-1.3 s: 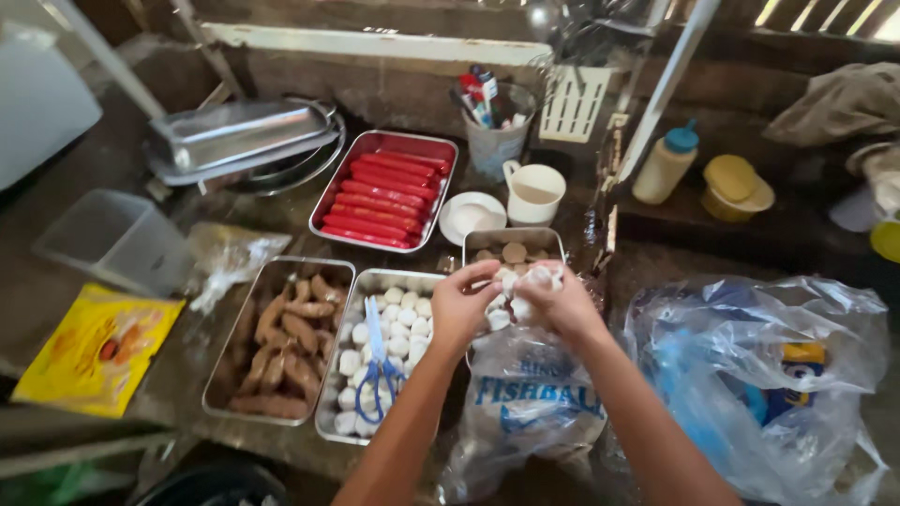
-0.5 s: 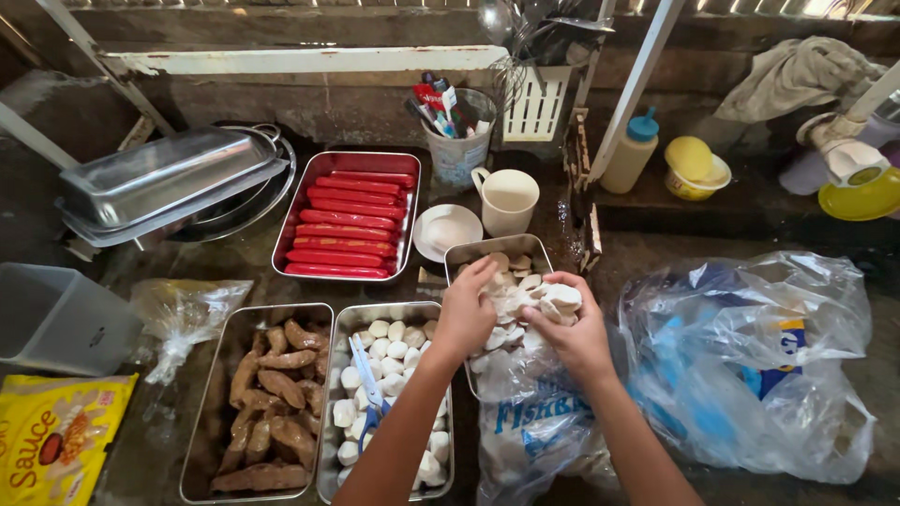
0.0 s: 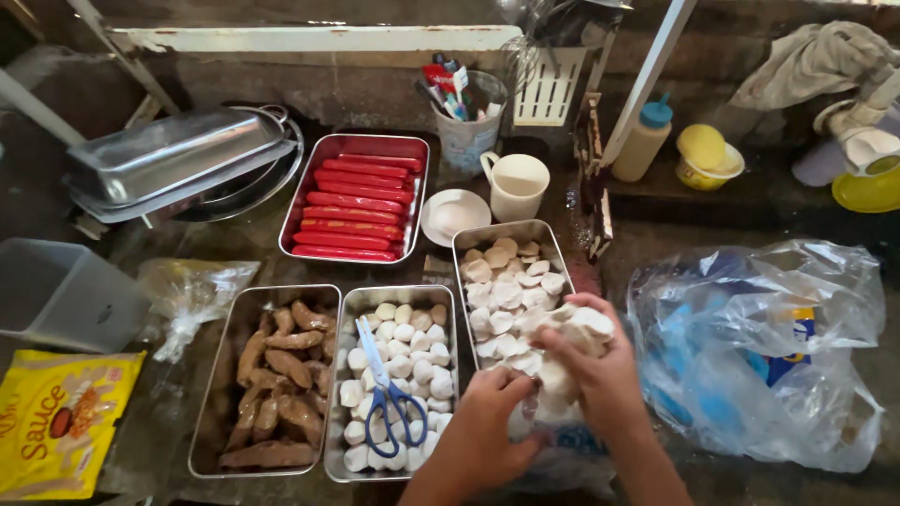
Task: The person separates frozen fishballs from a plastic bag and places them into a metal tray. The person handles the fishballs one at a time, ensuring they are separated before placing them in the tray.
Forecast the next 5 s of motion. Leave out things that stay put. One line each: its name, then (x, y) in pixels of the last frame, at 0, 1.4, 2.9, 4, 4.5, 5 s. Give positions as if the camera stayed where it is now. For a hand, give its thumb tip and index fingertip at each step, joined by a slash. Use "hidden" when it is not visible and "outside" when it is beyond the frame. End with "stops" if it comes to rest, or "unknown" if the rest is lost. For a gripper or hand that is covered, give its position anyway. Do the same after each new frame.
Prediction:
clear plastic fishball bag with blue print: (560, 443) (538, 435) stops
clump of frozen white fishballs: (577, 337) (542, 307) (547, 303) (556, 294) (566, 293) (568, 291)
left hand: (543, 438)/(534, 395) (505, 298)/(516, 288) (507, 294)/(508, 283) (529, 296)/(517, 284) (514, 299)/(515, 293) (512, 312)/(505, 306)
right hand: (553, 331)/(573, 295) (530, 308)/(538, 279) (516, 315)/(536, 288) (532, 292)/(546, 278) (540, 287)/(548, 275) (541, 289)/(550, 271)

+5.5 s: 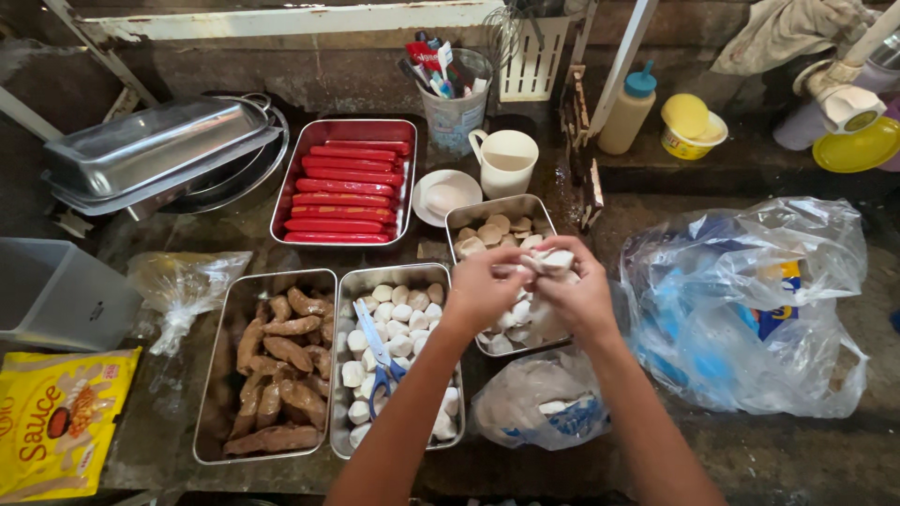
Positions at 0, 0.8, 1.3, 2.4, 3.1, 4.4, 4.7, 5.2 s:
left hand: (529, 273)/(528, 254) (532, 257)/(533, 251) (526, 256)/(528, 266) (525, 273)/(528, 256) (513, 273)/(511, 243) (512, 272)/(527, 260) (534, 267)/(534, 254) (529, 275)/(537, 262)
right hand: (532, 277)/(539, 248) (532, 270)/(524, 260) (553, 256)/(527, 260) (537, 258)/(542, 241) (533, 260)/(540, 249) (561, 236)/(551, 235) (567, 236)/(541, 246) (565, 239)/(544, 249)

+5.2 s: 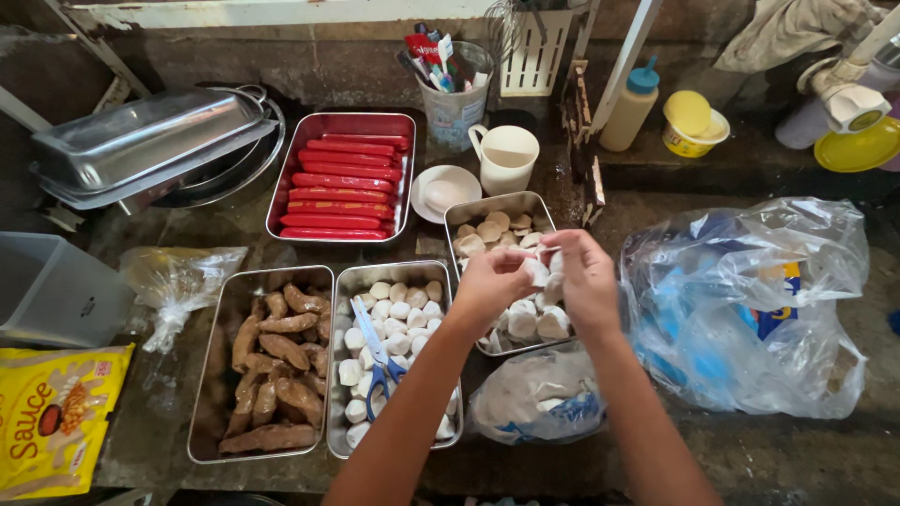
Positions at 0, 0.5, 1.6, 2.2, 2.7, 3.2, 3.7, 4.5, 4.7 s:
clear plastic fishball bag with blue print: (537, 396) (537, 396) (537, 396) (537, 396) (537, 396) (537, 396) (537, 396) (553, 417) (556, 413)
clump of frozen white fishballs: (544, 270) (546, 261) (537, 251) (520, 255) (527, 251) (531, 255) (536, 261) hidden hidden
left hand: (530, 272)/(538, 260) (554, 278)/(537, 261) (533, 258)/(531, 257) (497, 251)/(509, 246) (510, 242)/(522, 246) (518, 245)/(531, 247) (520, 255)/(529, 244) (543, 428)/(518, 356) (553, 443)/(547, 370)
right hand: (568, 236)/(546, 247) (559, 243)/(554, 233) (564, 242)/(547, 239) (521, 267)/(516, 246) (535, 257)/(539, 242) (536, 258)/(536, 250) (544, 259)/(552, 248) (557, 377)/(549, 377) (586, 426)/(564, 411)

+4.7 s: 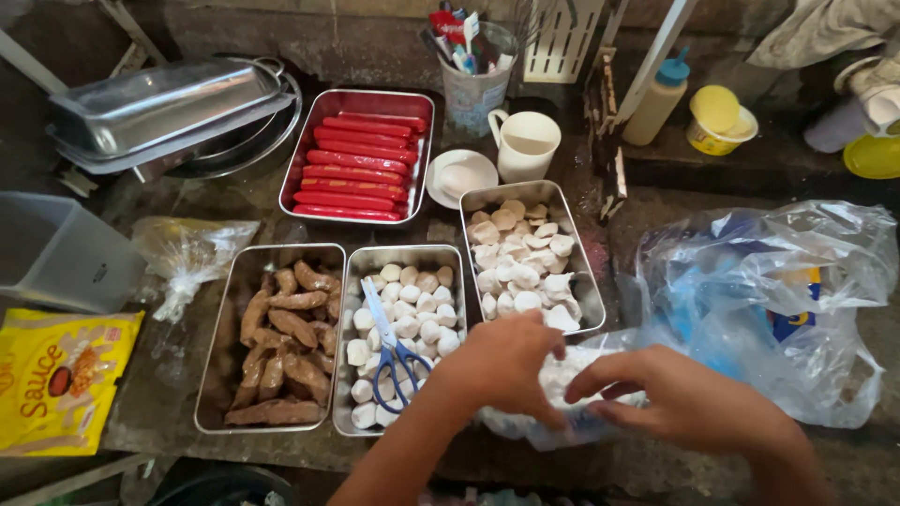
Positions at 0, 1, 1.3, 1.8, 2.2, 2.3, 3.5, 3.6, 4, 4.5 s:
clear plastic fishball bag with blue print: (562, 399) (562, 408) (568, 412) (581, 408) (586, 407) (590, 408) (589, 392) stops
handful of frozen white fishballs: hidden hidden hidden (599, 381) (625, 366) (636, 347) (560, 228) (557, 224) (519, 231) (522, 228)
left hand: (559, 428)/(555, 357) (538, 343)/(556, 339) (548, 394)/(573, 347) (546, 397)/(584, 347) (541, 386)/(576, 341) (541, 382)/(570, 339) (534, 266)/(522, 238) (528, 266)/(519, 236) (520, 250)/(511, 225) (538, 225)/(531, 214)
right hand: (594, 412)/(572, 397) (578, 395)/(558, 366) (606, 397)/(571, 380) (613, 415)/(577, 370) (618, 388)/(595, 352) (614, 378)/(597, 337) (572, 212)/(560, 187) (578, 205)/(575, 185) (545, 226)/(530, 210) (550, 250)/(540, 205)

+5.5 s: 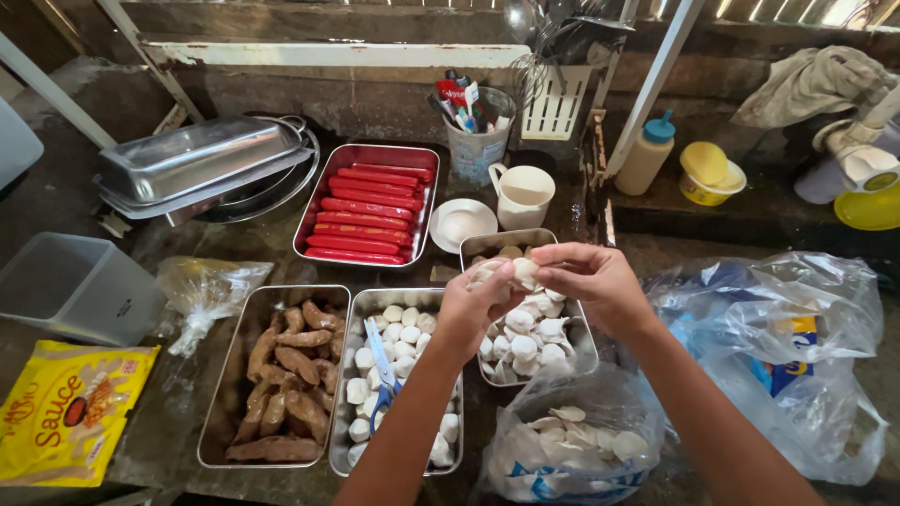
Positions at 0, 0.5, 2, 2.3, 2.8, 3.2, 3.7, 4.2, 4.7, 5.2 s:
handful of frozen white fishballs: (510, 274) (488, 267) (504, 292) (508, 305) (537, 296) (564, 269) (548, 295) (538, 283) (547, 278) (548, 282)
left hand: (504, 267)/(513, 261) (507, 269)/(496, 259) (498, 297)/(509, 281) (527, 314)/(518, 274) (534, 311)/(526, 278) (528, 286)/(518, 257) (531, 278)/(540, 284) (523, 287)/(534, 265) (526, 278)/(524, 260) (533, 270)/(536, 257)
right hand: (546, 275)/(540, 258) (546, 263)/(536, 249) (512, 307)/(502, 270) (530, 300)/(519, 290) (551, 280)/(546, 278) (575, 278)/(572, 251) (546, 316)/(546, 284) (552, 298)/(546, 269) (549, 279)/(540, 260) (549, 279)/(542, 265)

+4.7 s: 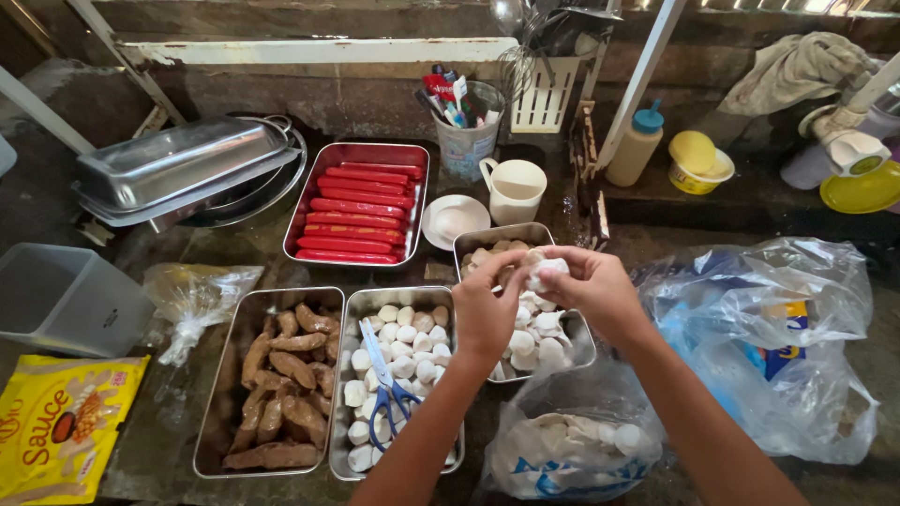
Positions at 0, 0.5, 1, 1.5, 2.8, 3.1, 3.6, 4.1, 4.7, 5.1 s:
clear plastic fishball bag with blue print: (572, 436) (572, 436) (572, 436) (572, 436) (572, 436) (572, 436) (553, 441) (567, 454) (581, 445) (594, 436)
handful of frozen white fishballs: (544, 271) (546, 276) (554, 270) (535, 264) (543, 237) hidden hidden hidden hidden hidden
left hand: (523, 272)/(521, 254) (531, 264)/(533, 251) (498, 256)/(495, 248) (534, 276)/(535, 262) (488, 250)/(492, 238) (493, 249)/(500, 230) (541, 386)/(548, 386) (565, 389)/(558, 362) (555, 485)/(559, 363) (557, 497)/(560, 362)
right hand: (546, 272)/(536, 253) (546, 272)/(539, 258) (549, 271)/(547, 256) (556, 260)/(535, 247) (544, 242)/(548, 233) (540, 267)/(534, 263) (594, 460)/(546, 405) (550, 443)/(526, 419) (563, 429)/(547, 417) (576, 451)/(541, 387)

